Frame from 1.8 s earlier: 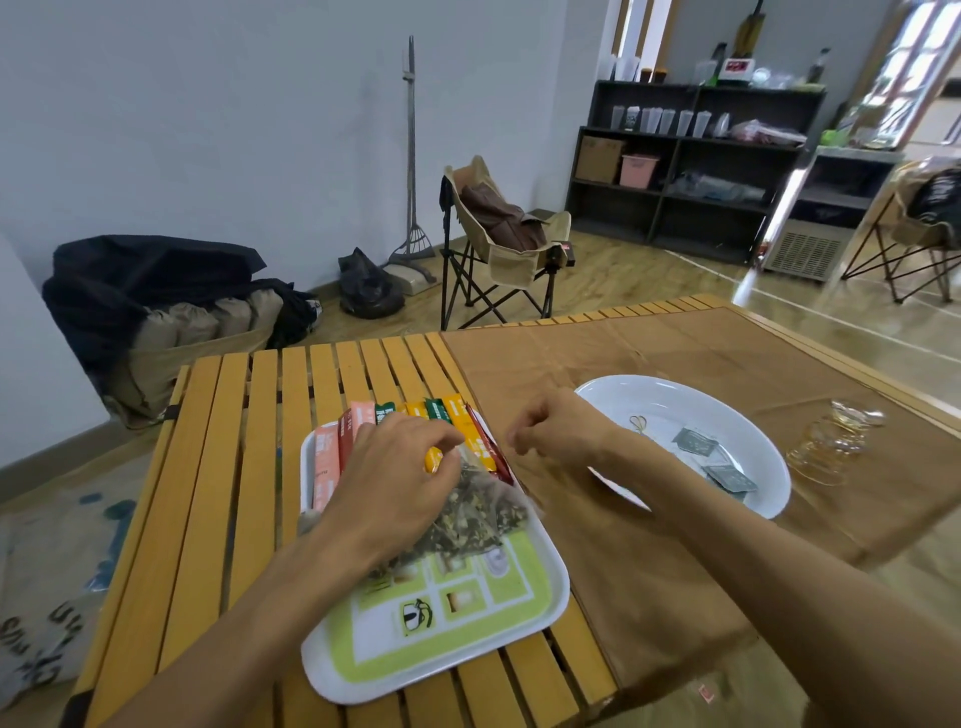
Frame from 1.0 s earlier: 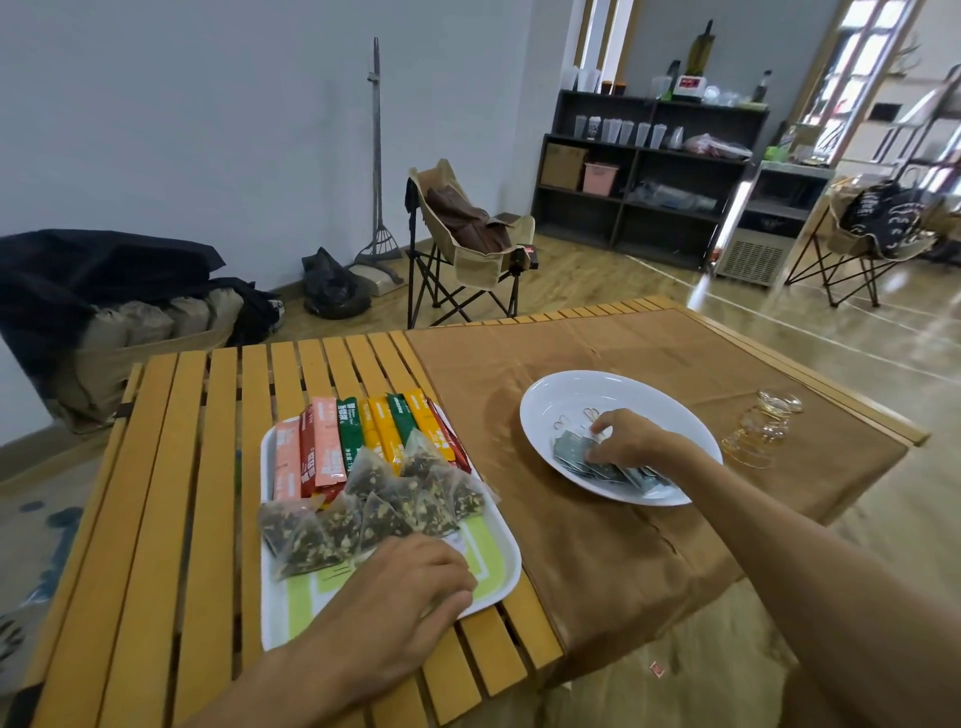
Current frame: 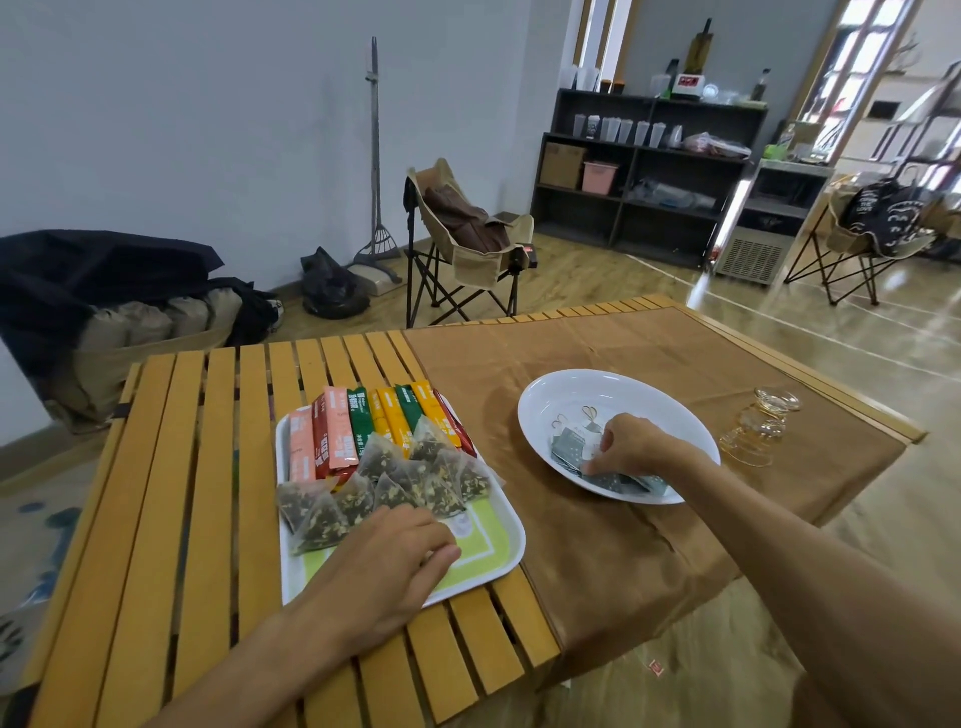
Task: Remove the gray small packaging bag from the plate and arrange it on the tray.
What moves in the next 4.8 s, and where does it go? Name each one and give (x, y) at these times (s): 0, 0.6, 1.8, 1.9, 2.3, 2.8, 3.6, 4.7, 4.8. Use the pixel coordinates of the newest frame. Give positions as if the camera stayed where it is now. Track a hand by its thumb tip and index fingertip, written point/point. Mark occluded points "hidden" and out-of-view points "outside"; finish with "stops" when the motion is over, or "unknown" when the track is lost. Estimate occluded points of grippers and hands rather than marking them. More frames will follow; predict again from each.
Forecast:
gray tea sachet: (601, 474) (600, 470) (352, 587) (350, 585) (356, 576) (361, 563) (348, 557) (382, 541) (382, 541)
left hand: (463, 545)/(461, 553) (464, 548)/(461, 560) (354, 568)/(341, 562) (369, 577)/(360, 557) (376, 570)/(373, 543) (361, 544)/(375, 531) (328, 533)/(358, 523) (404, 536)/(409, 522) (401, 535)/(408, 521)
right hand: (579, 470)/(606, 459) (573, 470)/(614, 463) (367, 563)/(375, 576) (390, 559)/(393, 571) (518, 485)/(521, 495) (580, 447)/(585, 462) (513, 497)/(529, 502) (595, 471)/(604, 457) (595, 476)/(600, 454)

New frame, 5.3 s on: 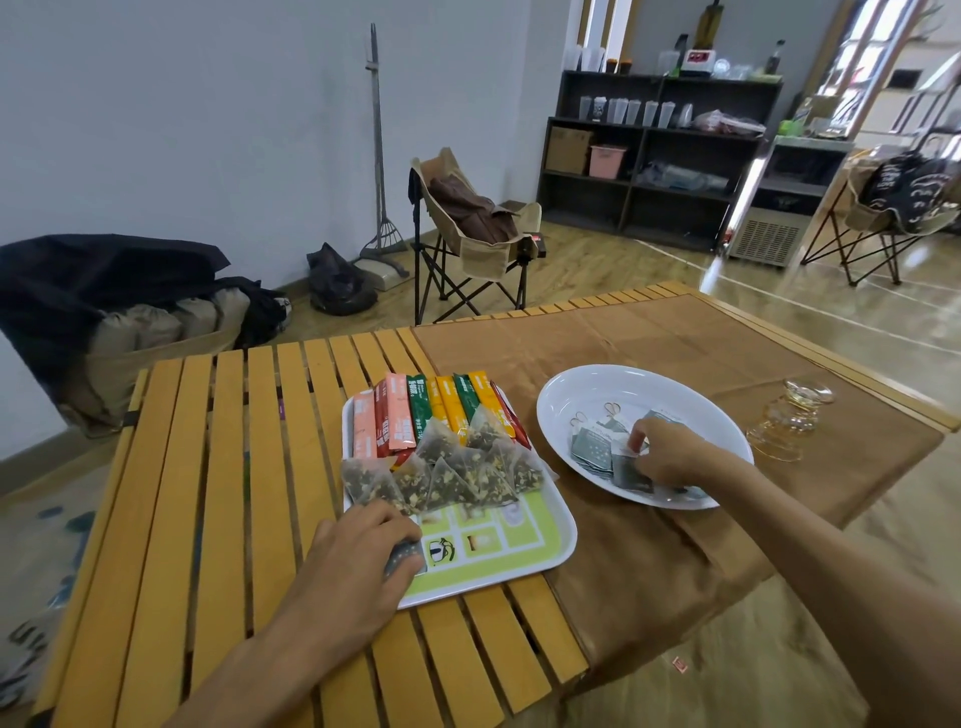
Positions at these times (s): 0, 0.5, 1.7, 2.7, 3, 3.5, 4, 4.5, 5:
gray tea sachet: (631, 470) (548, 438) (424, 548) (440, 544) (441, 542) (437, 544) (438, 546) hidden hidden
gray tea sachet: hidden hidden (591, 447) (589, 447) (597, 444) (476, 535) (471, 533) (480, 534) (481, 534)
left hand: (427, 553)/(431, 532) (426, 551)/(426, 524) (410, 550)/(417, 517) (445, 560)/(445, 524) (446, 558)/(445, 522) (445, 559)/(445, 522) (458, 549)/(460, 518) (472, 545)/(483, 517) (473, 546)/(481, 515)
right hand: (640, 460)/(633, 453) (585, 409)/(572, 416) (419, 554)/(423, 525) (587, 443)/(620, 460) (618, 441)/(630, 451) (490, 524)/(505, 539) (482, 519)/(501, 531) (579, 427)/(598, 446) (604, 447)/(620, 450)

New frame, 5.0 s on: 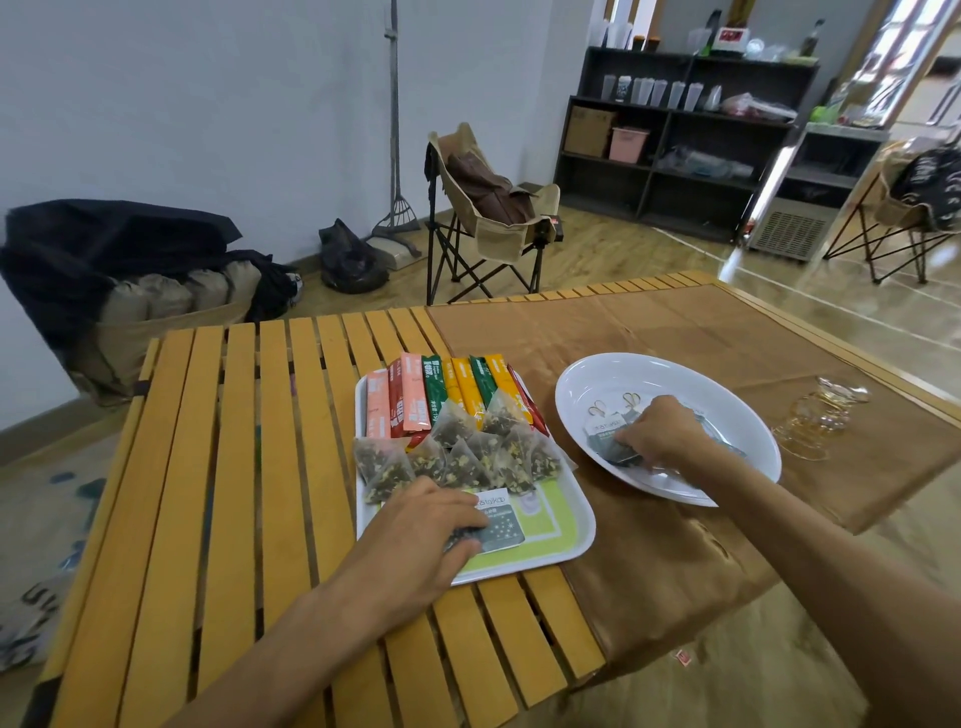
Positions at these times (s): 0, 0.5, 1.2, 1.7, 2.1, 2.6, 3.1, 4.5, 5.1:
gray tea sachet: (608, 440) (544, 484) (529, 501) (536, 516) (536, 514) (529, 514) stops
gray tea sachet: hidden hidden hidden hidden hidden hidden hidden (531, 445) (408, 535)
left hand: (489, 534)/(498, 502) (489, 532)/(500, 500) (489, 532)/(499, 502) (489, 532)/(499, 502) (489, 532)/(499, 502) (490, 534)/(500, 504) (490, 533)/(501, 500) (411, 498)/(421, 500) (424, 530)/(421, 503)
right hand: (624, 438)/(641, 441) (554, 477)/(571, 482) (540, 495)/(548, 499) (543, 492)/(554, 497) (540, 497)/(547, 499) (533, 504)/(542, 506) (580, 448)/(594, 465) (547, 439)/(558, 460) (425, 511)/(439, 533)

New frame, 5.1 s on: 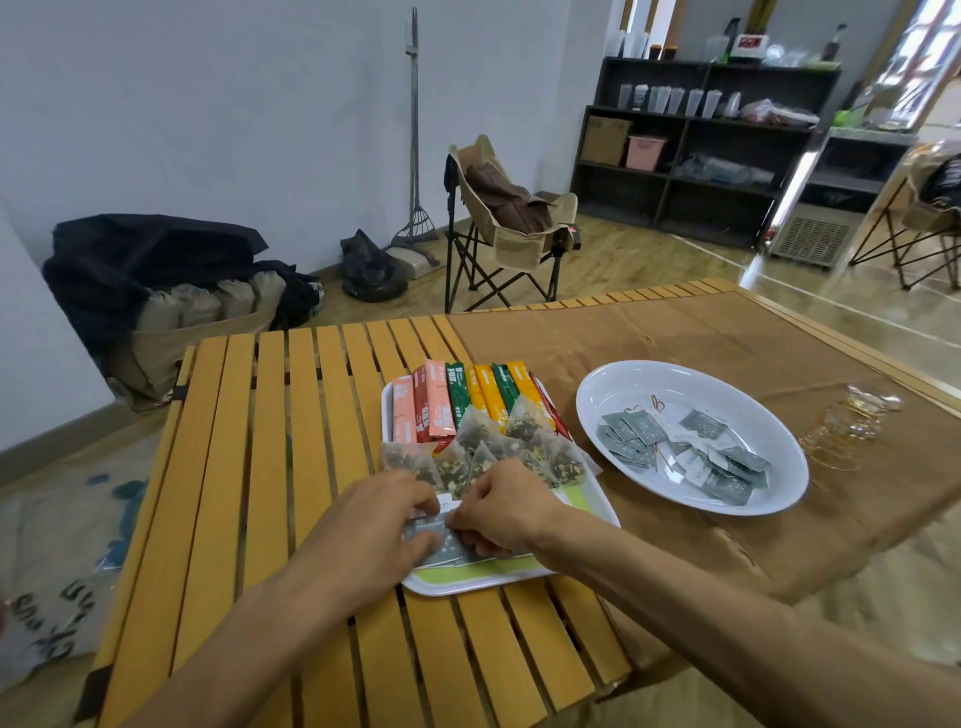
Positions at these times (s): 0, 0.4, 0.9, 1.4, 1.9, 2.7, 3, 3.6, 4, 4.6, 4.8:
gray tea sachet: hidden hidden hidden hidden (636, 427) (477, 520) (480, 525) (499, 523) (490, 528) stops
left hand: (451, 533)/(448, 507) (459, 560)/(457, 511) (465, 561)/(461, 513) (468, 559)/(462, 513) (467, 557)/(465, 512) (488, 553)/(462, 517) (496, 563)/(471, 513) (505, 561)/(483, 524) (503, 554)/(492, 510) stops
right hand: (452, 514)/(465, 537) (511, 480)/(517, 497) (647, 436)/(644, 412) (659, 427)/(649, 438) (653, 429)/(663, 433) (492, 517)/(504, 542) (490, 517)/(509, 529) (517, 540)/(523, 511) (559, 439)/(576, 457) (612, 435)/(646, 433) (642, 426)/(648, 422)

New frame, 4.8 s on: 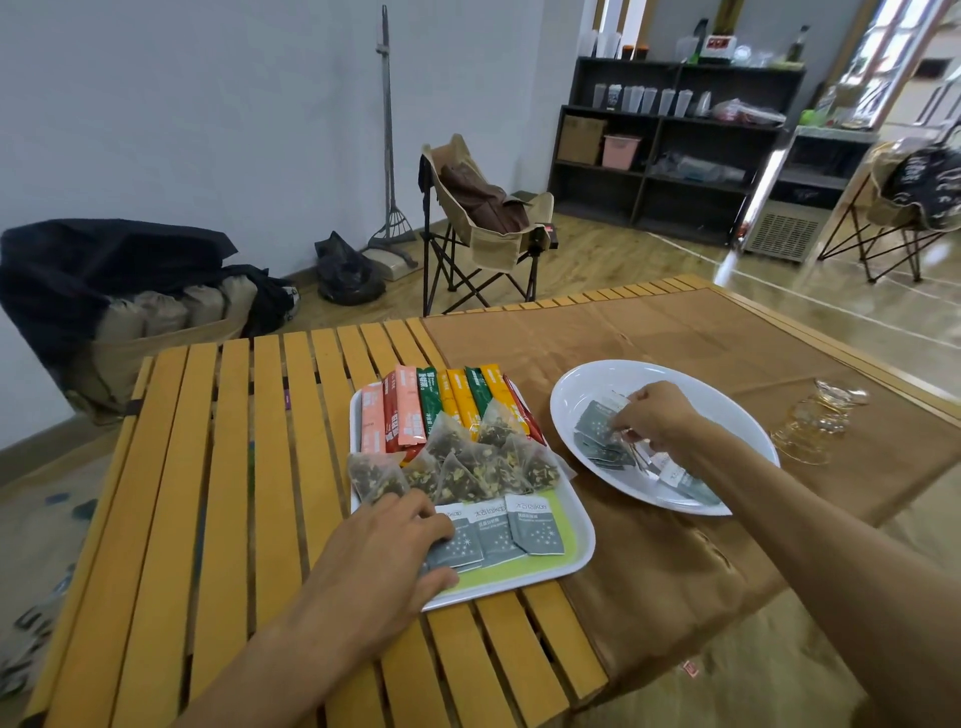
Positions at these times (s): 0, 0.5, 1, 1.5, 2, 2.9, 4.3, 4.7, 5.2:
gray tea sachet: (601, 419) (499, 523) (492, 531) (502, 532) (502, 531) hidden hidden (492, 533) (492, 533)
gray tea sachet: hidden hidden (601, 440) (602, 439) (602, 439) (529, 505) (535, 527) stops
gray tea sachet: hidden hidden hidden hidden hidden hidden (599, 447) (589, 422) (413, 535)
left hand: (472, 567)/(464, 518) (472, 569)/(467, 514) (475, 570)/(468, 519) (506, 557)/(505, 511) (503, 554)/(504, 512) (502, 553)/(505, 510) (522, 554)/(539, 530) (466, 523)/(481, 500) (384, 521)/(383, 524)
right hand: (617, 427)/(623, 422) (513, 504)/(523, 513) (504, 508)/(513, 518) (588, 424)/(595, 450) (606, 435)/(628, 434) (541, 501)/(558, 514) (604, 444)/(629, 435) (612, 419)/(614, 428) (435, 525)/(449, 539)

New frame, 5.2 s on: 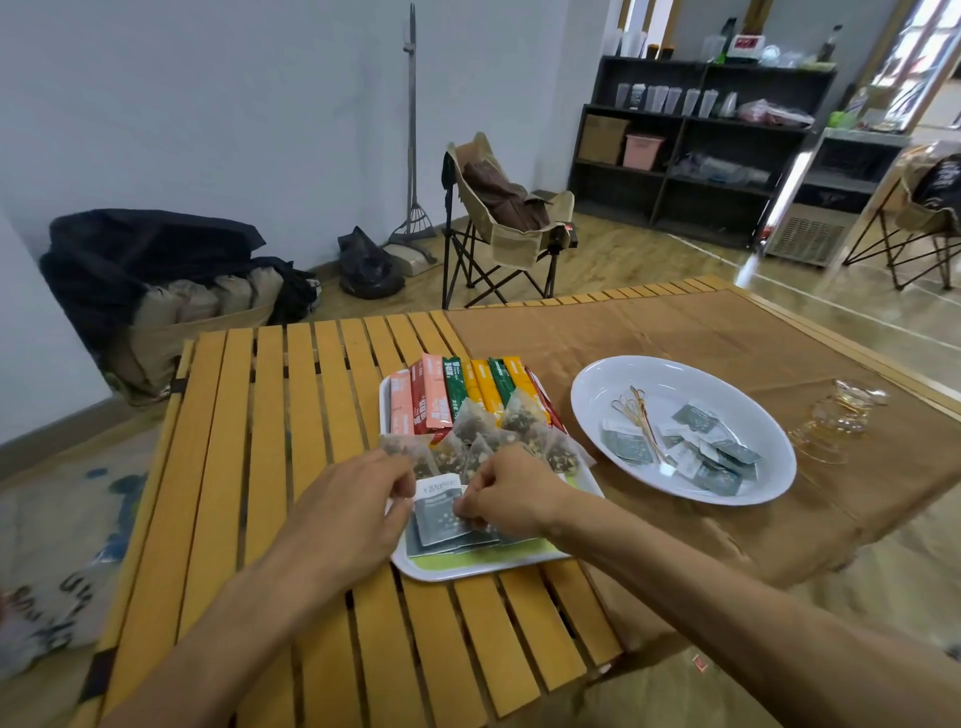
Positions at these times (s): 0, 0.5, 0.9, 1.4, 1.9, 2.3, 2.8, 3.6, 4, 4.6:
gray tea sachet: (626, 444) (620, 443) (616, 442) (623, 441) (491, 498) (474, 510) stops
gray tea sachet: hidden hidden hidden hidden (621, 444) (621, 444) (621, 444) (623, 436) (551, 477) (515, 507)
left hand: (415, 495)/(415, 497) (469, 529)/(471, 491) (468, 528)/(472, 496) (466, 530)/(471, 498) (469, 536)/(467, 504) (467, 528)/(451, 526) (491, 541)/(485, 504) (491, 535)/(486, 499) (489, 537)/(485, 499) (495, 531)/(492, 495)
right hand: (461, 502)/(473, 516) (525, 444)/(528, 466) (610, 436)/(639, 433) (641, 437)/(658, 439) (513, 491)/(514, 487) (487, 493)/(497, 492) (525, 442)/(526, 454) (635, 431)/(647, 438) (556, 469)/(573, 477) (521, 478)/(533, 490)

